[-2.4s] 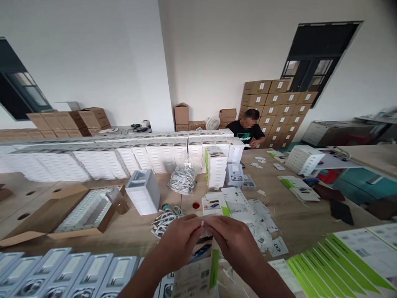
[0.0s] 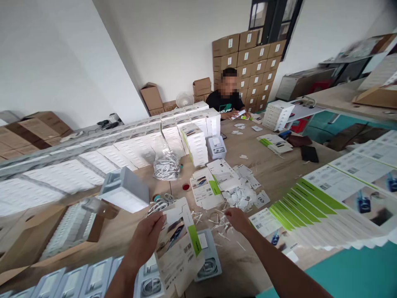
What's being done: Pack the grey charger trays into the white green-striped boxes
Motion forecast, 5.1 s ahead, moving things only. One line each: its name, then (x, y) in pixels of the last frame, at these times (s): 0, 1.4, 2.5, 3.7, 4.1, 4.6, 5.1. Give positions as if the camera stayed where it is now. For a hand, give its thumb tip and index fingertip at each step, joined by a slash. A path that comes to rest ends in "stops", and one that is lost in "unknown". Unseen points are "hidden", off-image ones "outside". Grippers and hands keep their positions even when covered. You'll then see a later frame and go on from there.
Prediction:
white green-striped box: (178, 246) (179, 257) (177, 238) (169, 242) (171, 235) (181, 219) (184, 219)
left hand: (168, 217)/(165, 229) (162, 230)/(171, 214) (168, 227)/(176, 217) unknown
right hand: (229, 216)/(227, 219) (193, 219)/(177, 224) (187, 208)/(181, 197) (186, 202)/(184, 192) (176, 228)/(185, 221) (196, 225)/(191, 227) (200, 220)/(201, 226)

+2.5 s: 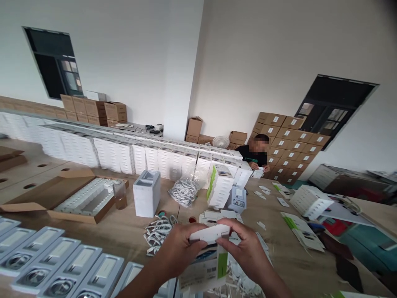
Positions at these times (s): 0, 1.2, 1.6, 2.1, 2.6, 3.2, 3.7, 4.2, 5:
white green-striped box: (206, 259) (198, 259) (202, 253) (209, 244) (209, 247) (210, 276) (200, 286) (207, 277) (207, 287)
right hand: (219, 237)/(217, 224) (220, 231)/(221, 222) (208, 249)/(216, 248) (227, 257)/(215, 259) (224, 257)/(218, 266) (226, 251)/(225, 229) (230, 238)/(228, 228) (231, 240)/(233, 250) (227, 251)/(231, 257)

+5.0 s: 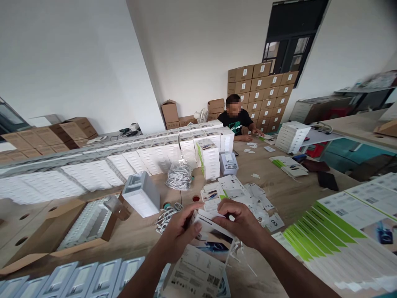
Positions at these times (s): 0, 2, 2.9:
white green-striped box: (202, 257) (217, 244) (188, 228)
right hand: (215, 218)/(220, 221) (215, 231)/(215, 230) (222, 217)/(217, 211)

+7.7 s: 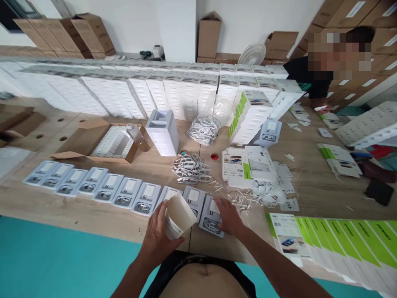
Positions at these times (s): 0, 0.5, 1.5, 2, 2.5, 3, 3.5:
white green-striped box: (178, 217) (180, 211) (205, 190) (211, 204) (208, 201) (199, 210) (201, 214)
grey charger tray: (213, 217) (212, 196) hidden hidden hidden hidden hidden
left hand: (178, 234)/(167, 202) (192, 224)/(193, 192) (207, 205)/(189, 176) (198, 190)/(199, 179) (200, 186)/(198, 177) (204, 182)/(207, 175) (209, 191)/(212, 177)
right hand: (223, 224)/(216, 199) (216, 206)/(225, 185) (216, 201)/(233, 184) (236, 195)/(229, 191) (241, 193)/(229, 195) (236, 185)/(231, 181) (226, 187)/(223, 189)

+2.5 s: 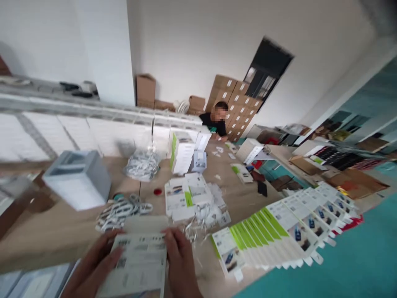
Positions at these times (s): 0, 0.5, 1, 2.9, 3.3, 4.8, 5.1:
white green-striped box: (140, 263) (111, 291) (114, 297) (229, 251) (235, 252) (226, 256) (226, 256)
left hand: (119, 247)/(122, 235) (114, 243)/(124, 230) (121, 253)/(130, 230) (223, 239)/(218, 233) (226, 240)/(222, 236) unknown
right hand: (169, 236)/(160, 243) (157, 230)/(154, 226) (145, 236)/(146, 240) outside (234, 290)/(227, 289) (202, 191)/(208, 189) (187, 201)/(192, 195)

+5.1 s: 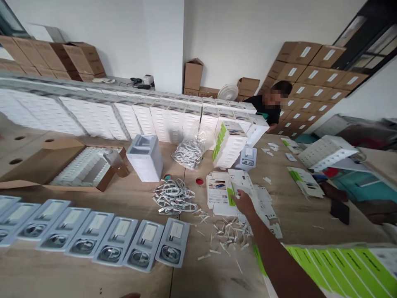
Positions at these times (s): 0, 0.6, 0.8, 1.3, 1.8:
flat white green-striped box: (221, 193) (220, 207) (180, 251) (104, 292) (123, 273)
right hand: (230, 195)/(236, 191) (230, 208)/(233, 212) (199, 253)/(203, 256) (149, 251)/(148, 240) (142, 277)/(142, 279)

